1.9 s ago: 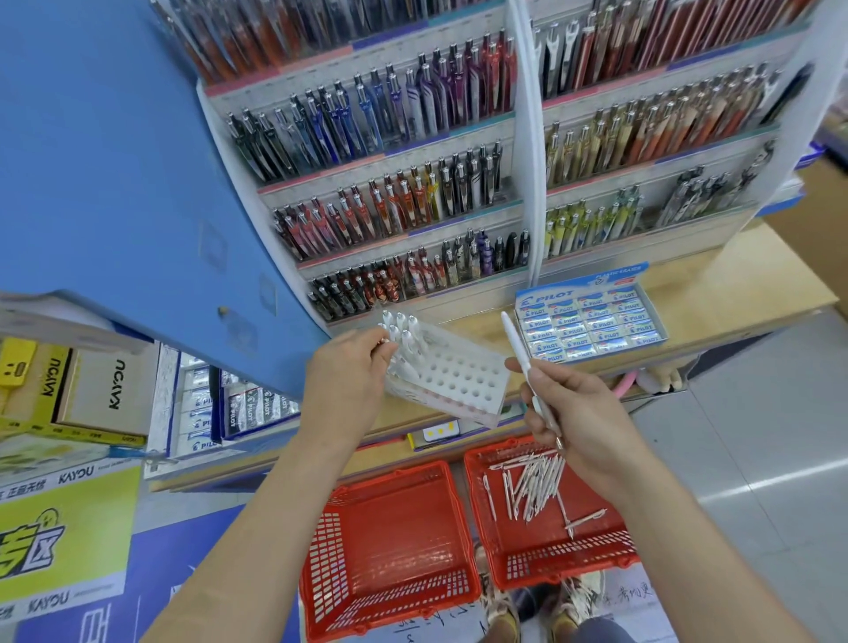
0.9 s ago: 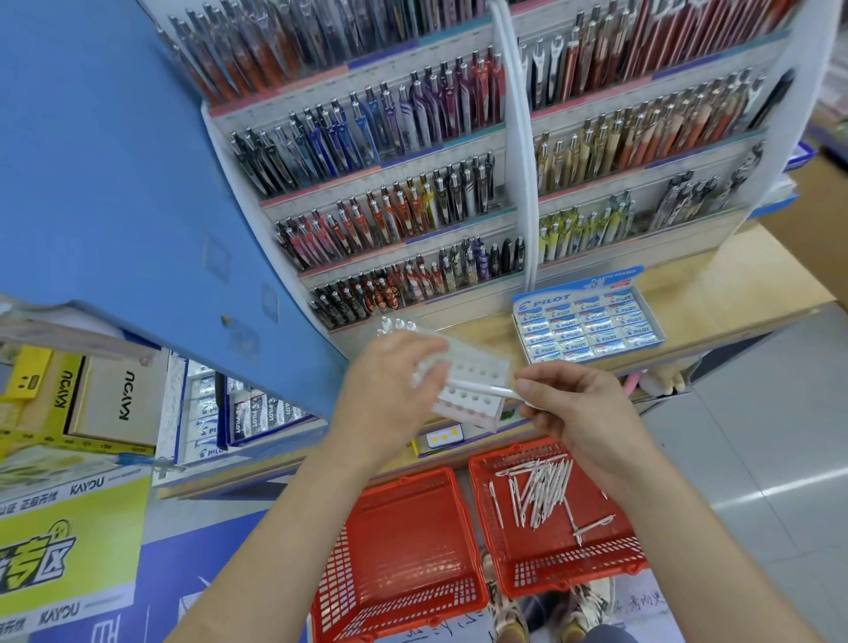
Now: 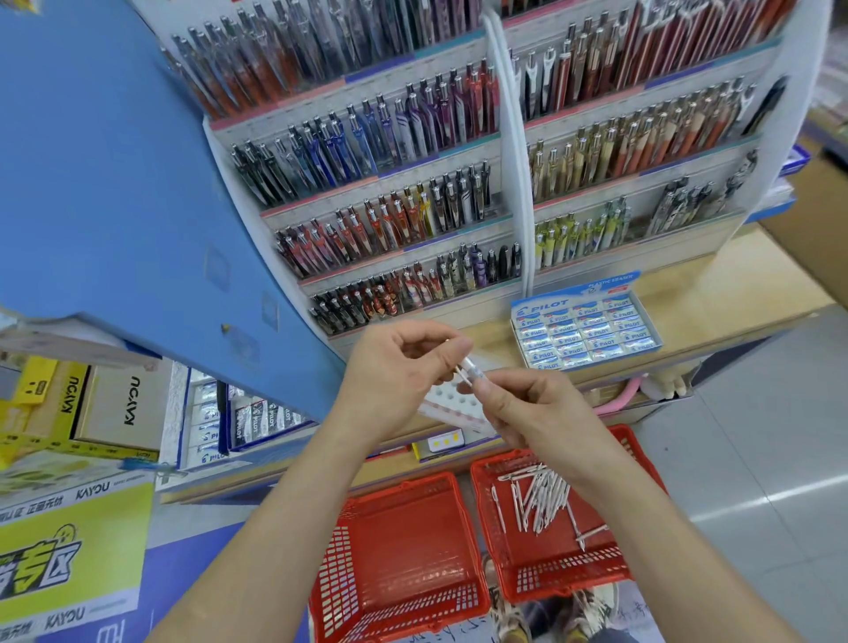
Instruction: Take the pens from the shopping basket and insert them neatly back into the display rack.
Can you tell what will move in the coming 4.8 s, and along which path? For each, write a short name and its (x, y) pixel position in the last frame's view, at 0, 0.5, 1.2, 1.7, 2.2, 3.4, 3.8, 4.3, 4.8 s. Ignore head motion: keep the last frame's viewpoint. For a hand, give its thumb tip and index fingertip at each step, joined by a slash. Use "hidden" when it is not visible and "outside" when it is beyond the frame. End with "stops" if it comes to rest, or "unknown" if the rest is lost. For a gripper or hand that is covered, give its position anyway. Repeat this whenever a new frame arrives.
clear plastic pen holder: (450, 395) (450, 395) (449, 374) stops
white click pen: (465, 367) (416, 339) (421, 342) (423, 342) hidden hidden hidden hidden hidden
bunch of white pens: hidden hidden hidden hidden hidden hidden hidden (577, 487) (620, 503)
left hand: (464, 343)/(469, 344) (410, 306)/(409, 312) (421, 323)/(419, 312) (425, 325)/(419, 316) (424, 323)/(418, 306) (538, 520)/(539, 516) (542, 501)/(532, 485) (544, 494)/(533, 506) (606, 503)/(598, 508)
right hand: (477, 380)/(455, 392) (500, 397)/(509, 380) (493, 396)/(503, 381) (497, 387)/(502, 372) (522, 378)/(517, 371) (600, 518)/(598, 516) (565, 490)/(567, 490) (574, 498)/(569, 502) (610, 489)/(607, 498)

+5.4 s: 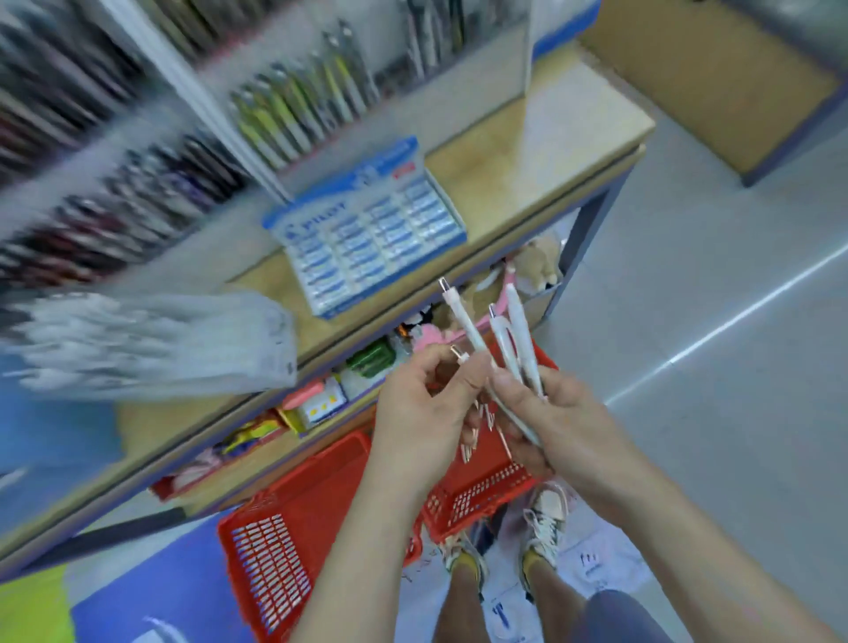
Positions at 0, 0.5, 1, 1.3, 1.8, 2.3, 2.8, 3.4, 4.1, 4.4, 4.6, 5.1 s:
clear plastic pen holder: (179, 345) (179, 345) (179, 345) (179, 345) (167, 346) (157, 346) (62, 354) stops
white click pen: (466, 365) (232, 397) outside outside (66, 313) (127, 309) hidden hidden hidden hidden hidden hidden
white click pen: (480, 347) (298, 292) (168, 288) (211, 270) (213, 277) (211, 282) (148, 307) (95, 345) (63, 326) (77, 330) (78, 323) (98, 329)
bunch of white pens: (518, 347) (347, 310) (219, 305) (252, 281) (250, 279) (253, 289) (197, 294) (201, 278) (250, 291) (237, 290) (226, 291) (208, 309)
left hand: (482, 350)/(479, 375) (136, 357)/(152, 359) outside outside (32, 288)/(45, 276) (117, 284)/(118, 276) (36, 254)/(67, 260) outside/(13, 324) (19, 294)/(35, 295) (48, 302)/(58, 306) (57, 300)/(58, 291) (79, 307)/(91, 310)
right hand: (490, 370)/(502, 403) (296, 382)/(324, 404) (169, 352)/(200, 376) (220, 308)/(223, 331) (227, 310)/(247, 348) (211, 312)/(250, 345) (167, 336)/(158, 344) (152, 347)/(153, 332) (245, 333)/(232, 336) (233, 322)/(216, 328) (224, 320)/(199, 315) (198, 333)/(171, 322)

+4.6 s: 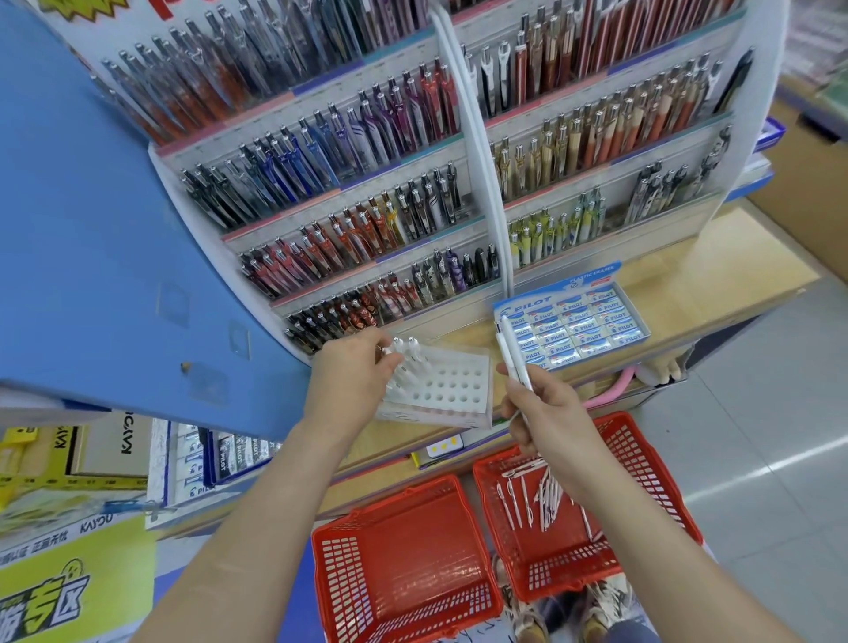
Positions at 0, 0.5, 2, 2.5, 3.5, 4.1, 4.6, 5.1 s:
white click pen: hidden (494, 363) (413, 361) (416, 364) hidden hidden hidden hidden
white click pen: hidden (508, 367) (502, 380) (503, 379) (467, 376) (425, 352) stops
left hand: (398, 344)/(391, 337) (399, 349)/(395, 351) (407, 347)/(407, 345) (416, 353)/(412, 347) (425, 380)/(424, 367) (419, 333)/(416, 326) (417, 325)/(412, 328) (428, 337)/(422, 335)
right hand: (508, 379)/(492, 373) (495, 385)/(475, 374) (475, 400)/(490, 397) (476, 401)/(490, 397) (517, 367)/(517, 367) (481, 389)/(486, 387) stops

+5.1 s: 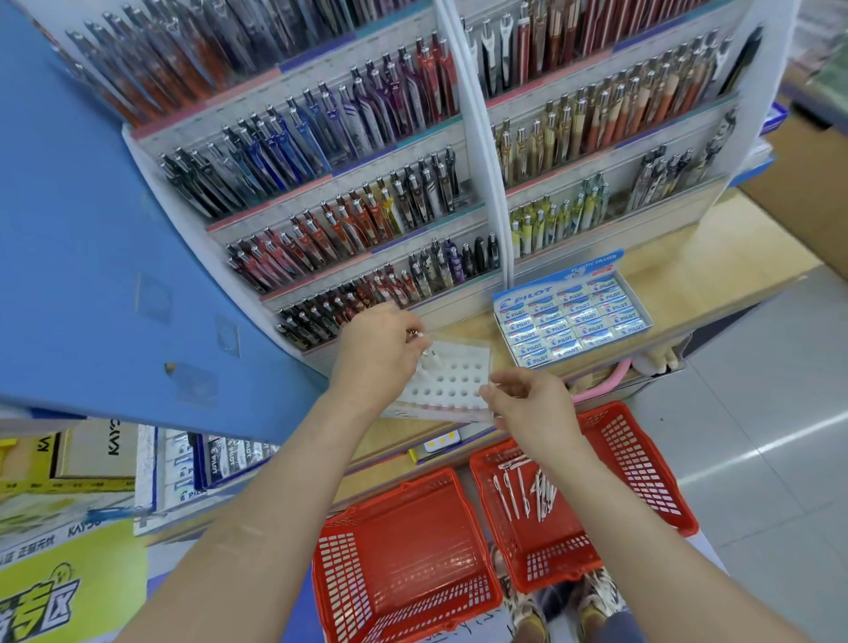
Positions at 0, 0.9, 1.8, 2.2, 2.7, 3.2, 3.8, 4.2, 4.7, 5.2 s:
bunch of white pens: hidden hidden hidden hidden (617, 484) (612, 499) (686, 470) (696, 464) (560, 387) (530, 347)
white click pen: hidden hidden hidden hidden (558, 514) (584, 496) (663, 490) (658, 489) (459, 407) (401, 355)
left hand: (428, 331)/(422, 329) (442, 397)/(448, 404) (546, 505)/(538, 496) (554, 499)/(540, 493) (565, 496)/(561, 505) (591, 476)/(597, 480) (677, 455)/(668, 477) (664, 442)/(663, 458) (448, 397)/(457, 388) (379, 339)/(386, 332)
right hand: (480, 386)/(485, 380) (576, 413)/(570, 419) (595, 508)/(610, 502) (579, 501)/(579, 486) (595, 492)/(595, 479) (604, 497)/(610, 482) (679, 458)/(659, 466) (669, 476)/(644, 457) (528, 429)/(533, 441) (519, 370)/(521, 387)

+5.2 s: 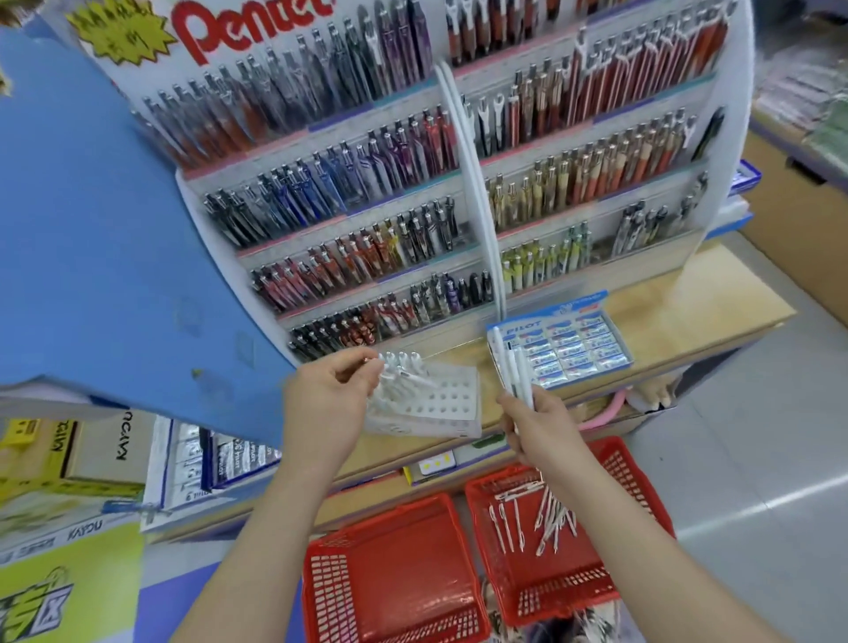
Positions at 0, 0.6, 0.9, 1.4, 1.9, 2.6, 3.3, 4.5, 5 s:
clear plastic pen holder: (424, 398) (424, 398) (424, 398) (424, 398) (424, 398) (417, 398) (385, 390) stops
bunch of white pens: (513, 374) (503, 381) (502, 379) (494, 362) (498, 369) (493, 380) (502, 375) hidden hidden
white click pen: (395, 374) (417, 375) (416, 376) hidden hidden hidden hidden hidden hidden
white click pen: hidden hidden hidden (470, 362) (413, 383) (379, 389) (393, 392) hidden hidden
white click pen: hidden hidden hidden hidden hidden hidden hidden (449, 378) (392, 364)
white click pen: hidden hidden hidden hidden hidden hidden hidden (486, 387) (487, 360)
left hand: (376, 358)/(383, 353) (414, 358)/(414, 351) (418, 364)/(418, 360) (460, 410)/(461, 401) (363, 369)/(362, 365) (370, 375)/(372, 380) (396, 382)/(387, 375) (419, 399)/(421, 397) (359, 351)/(357, 345)
right hand: (502, 395)/(503, 410) (495, 398)/(483, 394) (489, 392)/(481, 401) (458, 384)/(468, 388) (464, 382)/(472, 390) (466, 400)/(478, 399) (494, 382)/(483, 397) (438, 387)/(431, 383) (456, 369)/(454, 354)

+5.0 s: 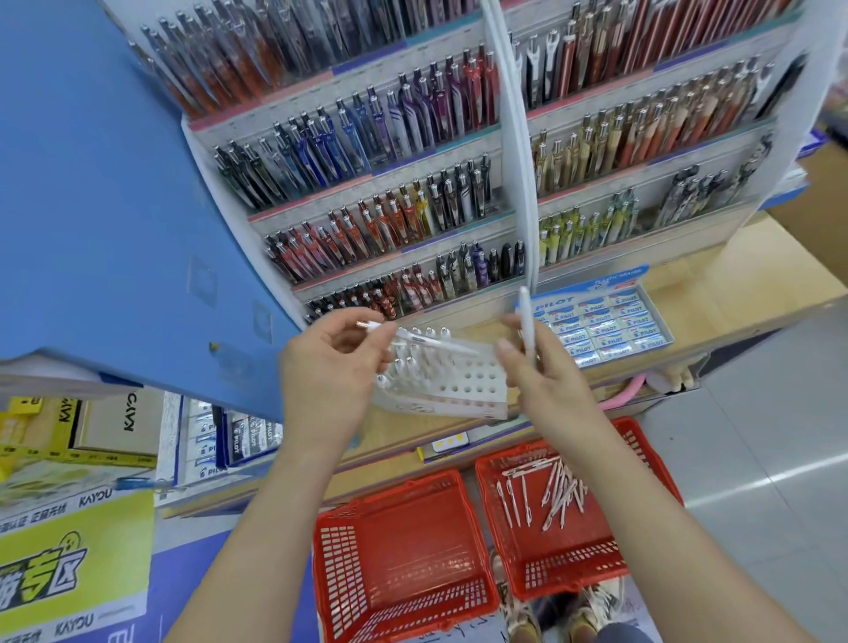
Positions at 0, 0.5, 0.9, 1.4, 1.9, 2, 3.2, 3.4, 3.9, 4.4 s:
white click pen: (427, 341) (425, 367) (429, 363) (428, 361) hidden hidden hidden hidden hidden hidden
white click pen: (529, 338) (533, 375) (531, 373) (544, 372) (515, 378) (519, 369) (385, 379) (388, 377) (384, 377) hidden
left hand: (390, 326)/(389, 319) (425, 351)/(418, 347) (427, 349)/(424, 347) (436, 352)/(429, 345) (499, 396)/(493, 390) (463, 380)/(465, 371) (374, 359)/(373, 366) (384, 359)/(383, 360) (393, 362)/(388, 364) (395, 361)/(388, 360)
right hand: (494, 347)/(491, 331) (502, 377)/(506, 367) (504, 388)/(505, 370) (527, 363)/(521, 374) (534, 334)/(527, 340) (544, 334)/(539, 336) (482, 423)/(509, 360) (492, 399)/(501, 361) (499, 376)/(504, 356) (509, 368)/(509, 366)

